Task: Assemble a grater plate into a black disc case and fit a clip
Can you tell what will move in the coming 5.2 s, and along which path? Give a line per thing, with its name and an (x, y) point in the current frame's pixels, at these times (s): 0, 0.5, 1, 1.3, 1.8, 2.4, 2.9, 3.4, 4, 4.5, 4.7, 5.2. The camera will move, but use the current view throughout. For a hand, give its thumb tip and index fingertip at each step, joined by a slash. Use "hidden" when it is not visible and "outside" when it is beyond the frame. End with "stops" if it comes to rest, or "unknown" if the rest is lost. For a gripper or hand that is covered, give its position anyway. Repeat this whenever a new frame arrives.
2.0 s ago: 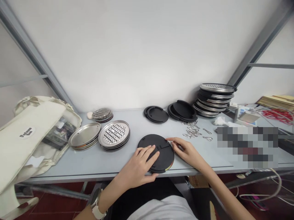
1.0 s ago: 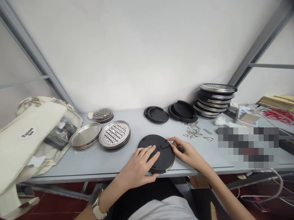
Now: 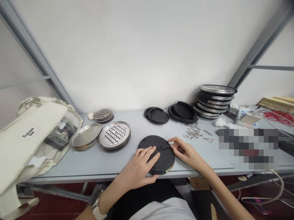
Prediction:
right hand: (172, 146)/(168, 143) (172, 145)/(167, 143) (172, 144)/(174, 148) (172, 144)/(174, 149) (172, 144)/(174, 149) (172, 144)/(175, 150) (171, 144)/(175, 150) (171, 144)/(174, 149) (172, 144)/(169, 145) stops

